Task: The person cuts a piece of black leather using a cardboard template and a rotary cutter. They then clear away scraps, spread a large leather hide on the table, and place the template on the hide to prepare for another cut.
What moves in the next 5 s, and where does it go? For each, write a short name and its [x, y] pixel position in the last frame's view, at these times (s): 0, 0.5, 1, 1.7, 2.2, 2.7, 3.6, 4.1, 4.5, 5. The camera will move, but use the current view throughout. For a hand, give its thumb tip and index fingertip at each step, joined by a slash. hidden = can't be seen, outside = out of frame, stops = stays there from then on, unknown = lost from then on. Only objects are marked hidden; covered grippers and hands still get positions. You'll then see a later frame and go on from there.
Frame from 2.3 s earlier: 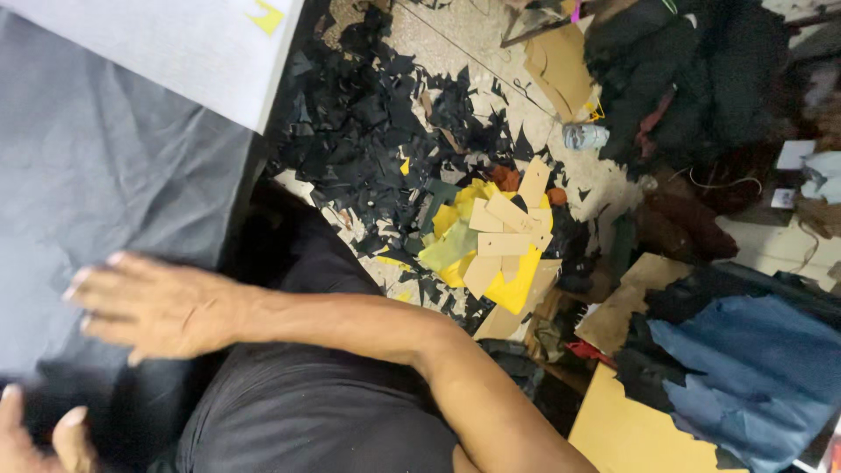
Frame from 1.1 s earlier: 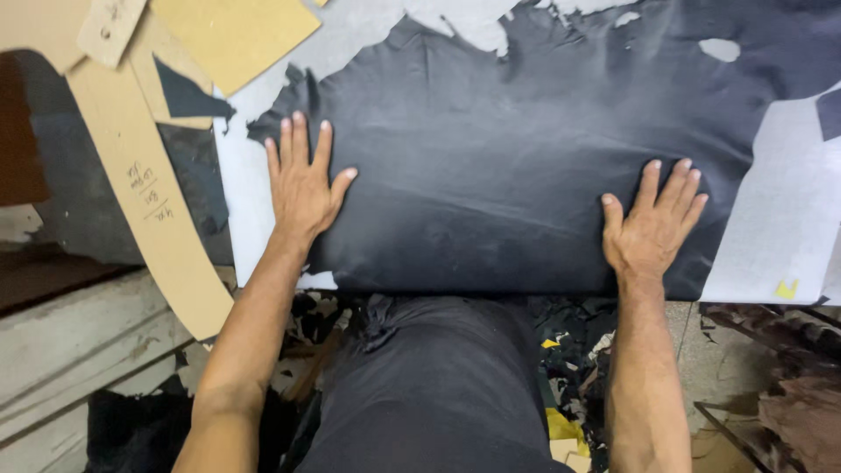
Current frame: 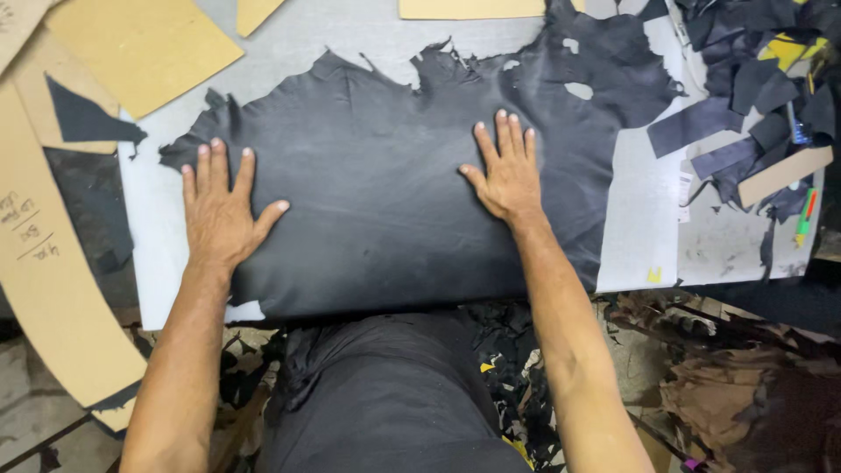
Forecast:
large cardboard template with rounded end: hidden outside outside outside outside outside [436, 193] [418, 184] [422, 158] [427, 167]
left hand: [296, 198]/[250, 139] [249, 153]/[232, 125] outside outside outside outside [277, 239]/[283, 247] [260, 249]/[235, 227] [269, 237]/[242, 218] [273, 239]/[246, 212]
right hand: [450, 157]/[472, 105] [478, 138]/[501, 89] [495, 154]/[516, 106] [497, 165]/[521, 118] [486, 149]/[510, 103] [472, 132]/[500, 89] [574, 260]/[615, 234] [558, 265]/[615, 247] [560, 224]/[615, 203] [563, 247]/[616, 230]

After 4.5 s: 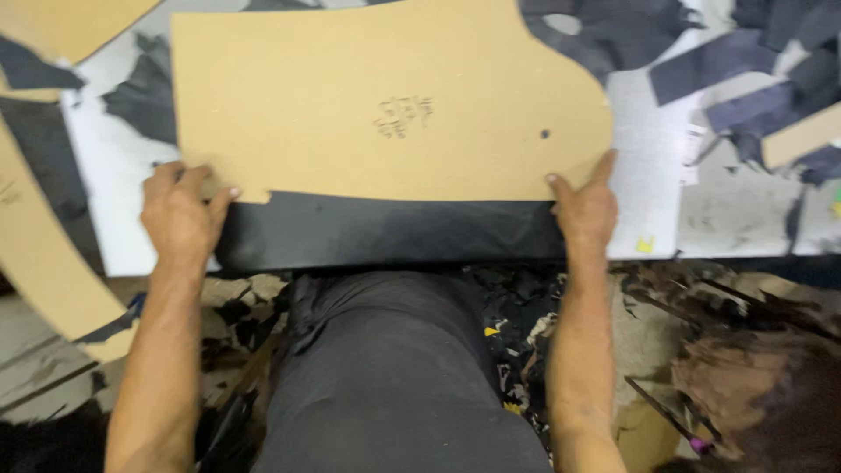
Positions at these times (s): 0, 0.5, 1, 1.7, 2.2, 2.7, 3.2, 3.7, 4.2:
large ragged black leather hide: [394, 223] [394, 223] [394, 223] [394, 223] [409, 148] [398, 150] [403, 181] [413, 207] [402, 214]
large cardboard template with rounded end: [388, 105] [395, 115] [385, 117] [160, 114] outside [25, 197] stops
left hand: [237, 189]/[207, 169] [238, 192]/[209, 162] [206, 165]/[159, 126] unknown
right hand: [552, 183]/[619, 159] [554, 208]/[617, 190] [555, 205]/[604, 191] [583, 261]/[606, 244] [534, 288]/[530, 275] [522, 332]/[521, 311] [534, 329]/[526, 319] [530, 349]/[525, 336] [556, 361]/[548, 360]

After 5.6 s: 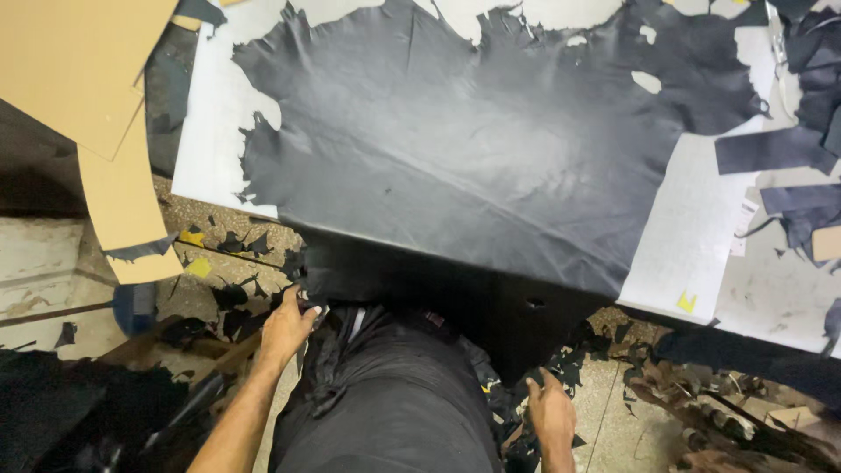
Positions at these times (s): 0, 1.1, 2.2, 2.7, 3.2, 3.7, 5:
large ragged black leather hide: [467, 171] [462, 153] stops
left hand: [319, 301]/[301, 278] [403, 95]/[393, 34] [531, 349]/[571, 295] [385, 172]/[348, 122] [351, 171]/[313, 127] [323, 138]/[304, 110] outside
right hand: [531, 368]/[545, 363] [585, 147]/[633, 113] [572, 136]/[618, 104] [554, 258]/[595, 221] [572, 303]/[578, 307] [443, 186]/[453, 162] [453, 166]/[480, 134]

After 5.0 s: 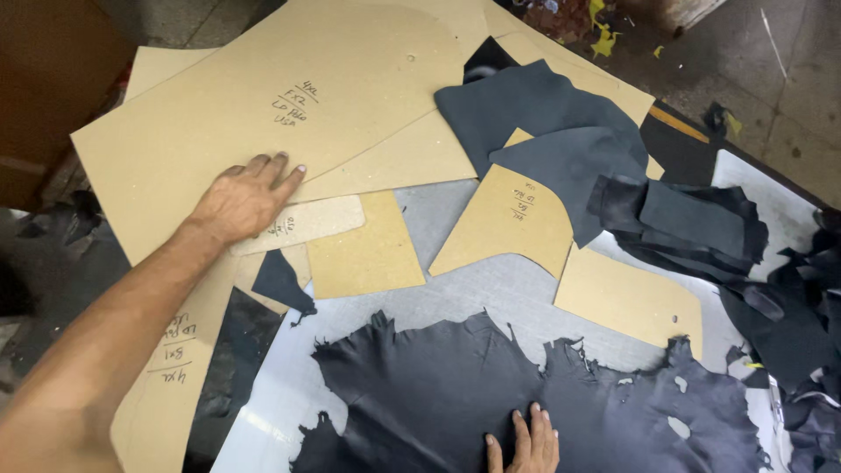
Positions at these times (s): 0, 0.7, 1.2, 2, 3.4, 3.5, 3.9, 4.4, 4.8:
dark leather panel with rounded end: [513, 105] [516, 106] [370, 253] [336, 341] [259, 114] [264, 108] [272, 98] stops
wide dark leather panel with angular corners: [489, 59] [489, 59] [489, 59] [489, 59] [489, 59] [489, 59] [534, 123] [784, 143] [424, 289]
pointed cardboard template with hole: [510, 221] [510, 221] [471, 261] [448, 304] [447, 276] stops
left hand: [287, 200]/[296, 165] [292, 209]/[314, 186] [304, 201]/[314, 176] [380, 248]/[372, 228] unknown
right hand: [486, 429]/[518, 406] [459, 157]/[480, 136] [390, 349]/[378, 337] [335, 432]/[313, 418] [270, 157]/[244, 124] [413, 137]/[404, 119] [537, 126]/[558, 125] [808, 220]/[835, 204] [372, 444]/[365, 409]

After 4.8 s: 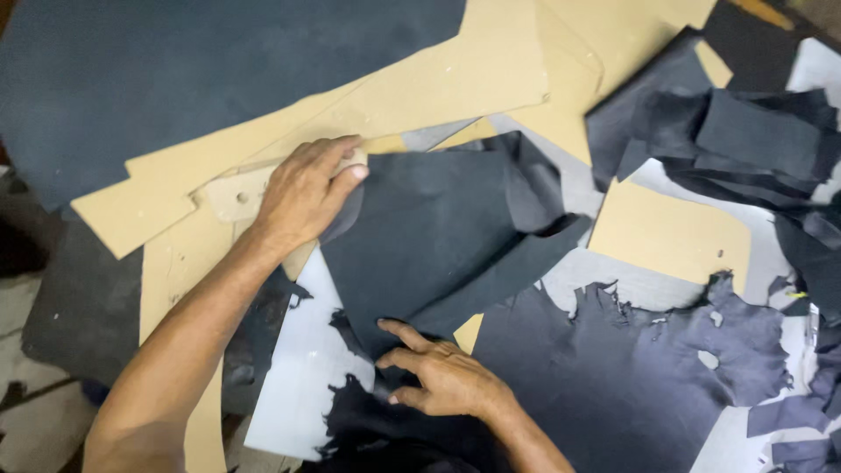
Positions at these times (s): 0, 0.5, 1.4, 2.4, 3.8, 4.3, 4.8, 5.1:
large cardboard template with rounded end: [236, 151] [236, 151] [236, 151] [236, 151] [208, 235] [83, 204] [118, 208] [118, 208]
dark leather panel with rounded end: [197, 66] [197, 66] [197, 66] [197, 66] [132, 7] [106, 117] [146, 57] [146, 57]
wide dark leather panel with angular corners: [440, 236] [446, 248] [463, 296] [280, 50] outside outside [331, 20] outside
small curved dark leather piece: [631, 105] [631, 105] [631, 105] [631, 105] [688, 160] [701, 219] stops
large cardboard template with angular corners: [467, 79] [467, 79] [467, 79] [467, 79] outside outside [511, 51] [511, 51]
left hand: [360, 172]/[351, 138] [431, 242]/[426, 233] [342, 330]/[383, 294] [199, 13]/outside [234, 38]/outside [298, 83]/[323, 42] [362, 101]/[380, 75] [298, 61]/[312, 22]
right hand: [398, 392]/[388, 358] [486, 303]/[497, 272] outside/[549, 460] outside [726, 224]/[724, 246] [581, 151]/[612, 151] [584, 152]/[625, 154] [616, 146]/[650, 147]

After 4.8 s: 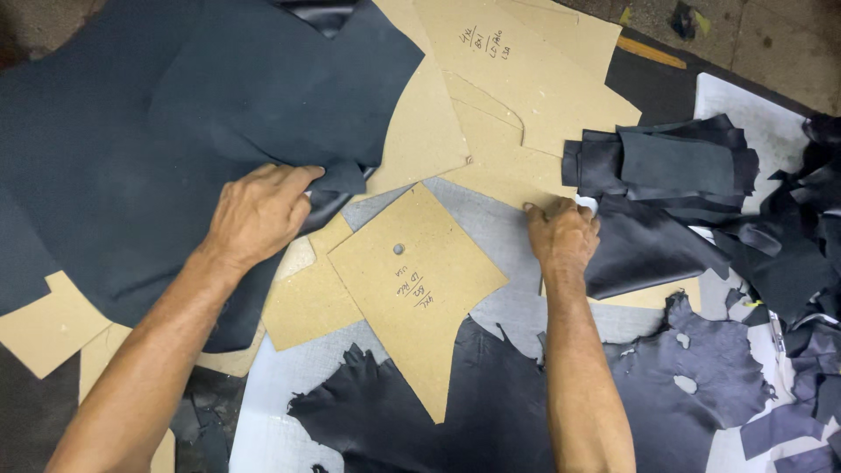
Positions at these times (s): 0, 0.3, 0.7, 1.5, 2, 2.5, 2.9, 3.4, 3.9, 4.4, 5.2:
large ragged black leather hide: [506, 420] [506, 420] [506, 420] [506, 420] [493, 407] [488, 438] [499, 426] [492, 428] [494, 423] [497, 430] [502, 442]
wide dark leather panel with angular corners: [256, 125] [224, 102] hidden hidden hidden hidden hidden hidden hidden hidden hidden
left hand: [299, 188]/[313, 163] [234, 159]/[244, 124] [282, 322]/[264, 281] outside outside outside outside outside outside outside outside
right hand: [525, 201]/[563, 198] [550, 195]/[583, 190] [410, 464]/[428, 414] outside outside outside outside outside outside outside outside

